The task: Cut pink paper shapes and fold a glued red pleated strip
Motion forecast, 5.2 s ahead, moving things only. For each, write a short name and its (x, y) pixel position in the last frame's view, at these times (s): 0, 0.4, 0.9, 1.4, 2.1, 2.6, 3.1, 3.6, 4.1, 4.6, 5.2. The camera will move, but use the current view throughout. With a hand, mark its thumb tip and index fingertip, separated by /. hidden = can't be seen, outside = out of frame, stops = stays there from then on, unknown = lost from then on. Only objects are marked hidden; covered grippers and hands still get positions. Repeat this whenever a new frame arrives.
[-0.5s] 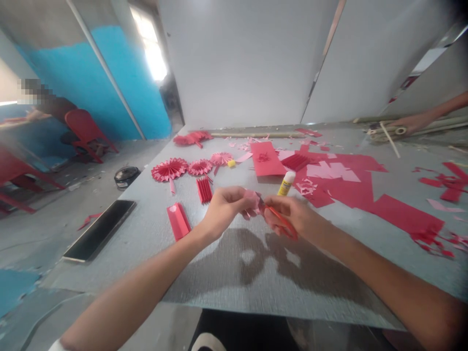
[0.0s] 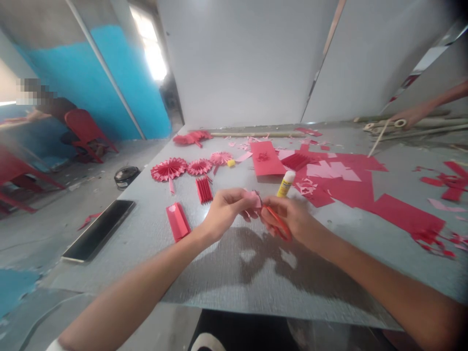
left hand: (259, 198)/(258, 209) (261, 199)/(258, 212) (257, 196)/(255, 207) (255, 196)/(251, 207) (255, 189)/(253, 202) (255, 193)/(252, 204) (252, 192)/(248, 203) (250, 196)/(246, 206) (250, 199)/(245, 208) (251, 201)/(245, 209) (259, 208)/(256, 214)
right hand: (261, 206)/(262, 218) (259, 212)/(264, 220) (261, 207)/(263, 215) (261, 205)/(261, 214) (260, 206)/(263, 214) (259, 208)/(262, 216) (258, 210)/(262, 217) (255, 215)/(264, 220) (256, 216)/(264, 223) (256, 217)/(264, 224) (258, 213)/(259, 220)

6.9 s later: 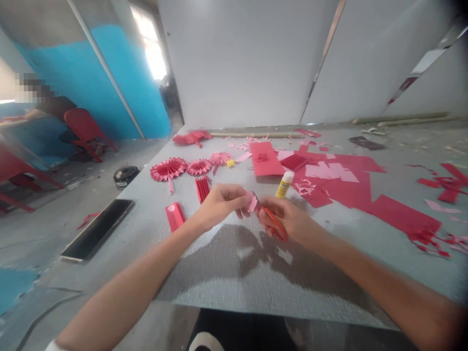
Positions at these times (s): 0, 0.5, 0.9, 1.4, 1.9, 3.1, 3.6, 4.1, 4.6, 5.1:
left hand: (255, 198)/(251, 209) (254, 198)/(249, 209) (250, 191)/(246, 200) (254, 193)/(249, 204) (255, 195)/(247, 206) (250, 197)/(245, 207) (246, 204)/(241, 211) (243, 207)/(240, 214) (251, 207)/(251, 212) (256, 204)/(252, 217)
right hand: (256, 212)/(260, 218) (252, 216)/(258, 217) (254, 211)/(260, 216) (257, 208)/(263, 215) (256, 209)/(262, 215) (253, 215)/(261, 219) (254, 222)/(262, 225) (255, 226)/(261, 227) (255, 215)/(259, 221) (258, 210)/(257, 222)

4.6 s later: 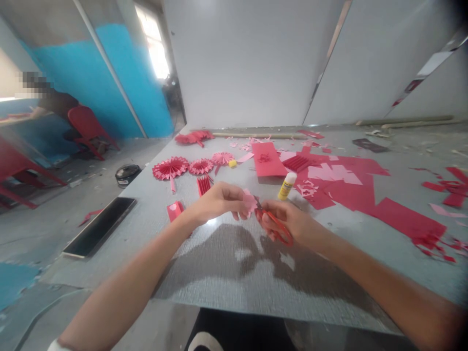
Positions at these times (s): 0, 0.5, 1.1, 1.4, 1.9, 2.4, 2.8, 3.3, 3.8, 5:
left hand: (253, 207)/(253, 213) (259, 205)/(254, 217) (257, 202)/(252, 212) (255, 201)/(251, 209) (256, 202)/(250, 209) (256, 197)/(248, 205) (255, 198)/(249, 208) (254, 200)/(250, 207) (254, 199)/(247, 207) (256, 206)/(253, 211)

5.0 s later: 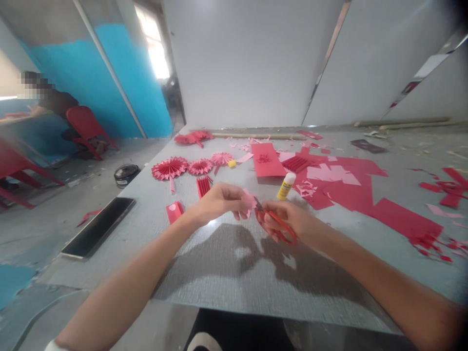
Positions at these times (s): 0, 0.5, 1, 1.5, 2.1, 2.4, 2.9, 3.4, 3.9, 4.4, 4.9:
left hand: (256, 206)/(252, 212) (260, 209)/(257, 216) (260, 210)/(256, 217) (260, 207)/(254, 214) (257, 200)/(250, 209) (255, 202)/(249, 210) (252, 198)/(246, 207) (252, 205)/(243, 209) (247, 210)/(241, 215) (250, 213)/(243, 218) (248, 212)/(246, 218)
right hand: (260, 216)/(265, 224) (257, 215)/(255, 219) (259, 213)/(257, 220) (259, 212)/(259, 217) (260, 210)/(261, 217) (259, 211)/(260, 217) (260, 210)/(263, 219) (257, 217)/(263, 223) (255, 228)/(267, 229) (257, 229)/(266, 231) (256, 232)/(268, 231)

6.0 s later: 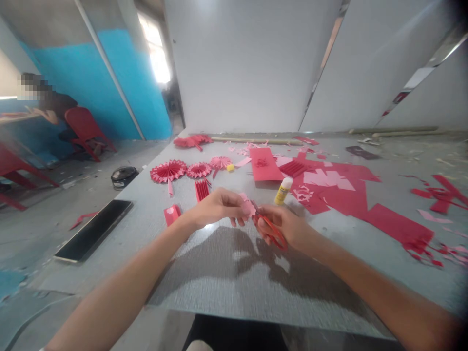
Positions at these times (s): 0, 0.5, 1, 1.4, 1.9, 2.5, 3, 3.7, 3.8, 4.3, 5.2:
left hand: (253, 214)/(252, 219) (252, 208)/(250, 217) (251, 210)/(246, 218) (249, 207)/(246, 214) (249, 206)/(244, 216) (251, 201)/(244, 212) (251, 201)/(242, 211) (250, 207)/(242, 216) (249, 209)/(242, 216) (246, 215)/(244, 219) (248, 217)/(245, 221)
right hand: (254, 219)/(254, 226) (255, 218)/(258, 225) (254, 218)/(258, 225) (255, 218)/(260, 225) (255, 217)/(260, 223) (255, 217)/(261, 224) (253, 221)/(262, 226) (254, 225)/(261, 229) (254, 228)/(261, 230) (253, 232)/(260, 234) (251, 232)/(260, 234)

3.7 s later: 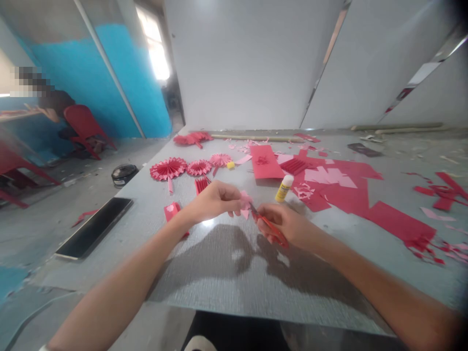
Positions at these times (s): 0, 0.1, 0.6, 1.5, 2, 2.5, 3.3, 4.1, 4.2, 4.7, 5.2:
left hand: (251, 204)/(242, 213) (249, 207)/(242, 214) (246, 213)/(245, 217) (248, 214)/(245, 218) (251, 210)/(246, 217) (254, 214)/(251, 219) (252, 212)/(251, 221) (254, 212)/(252, 221) stops
right hand: (254, 223)/(262, 227) (254, 225)/(261, 228) (253, 230)/(261, 231) (251, 230)/(261, 232) (255, 221)/(258, 229) (254, 218)/(251, 226) (250, 220)/(252, 226) (250, 221)/(253, 226) (251, 220)/(254, 225) (252, 217)/(257, 223) (252, 216)/(257, 223)

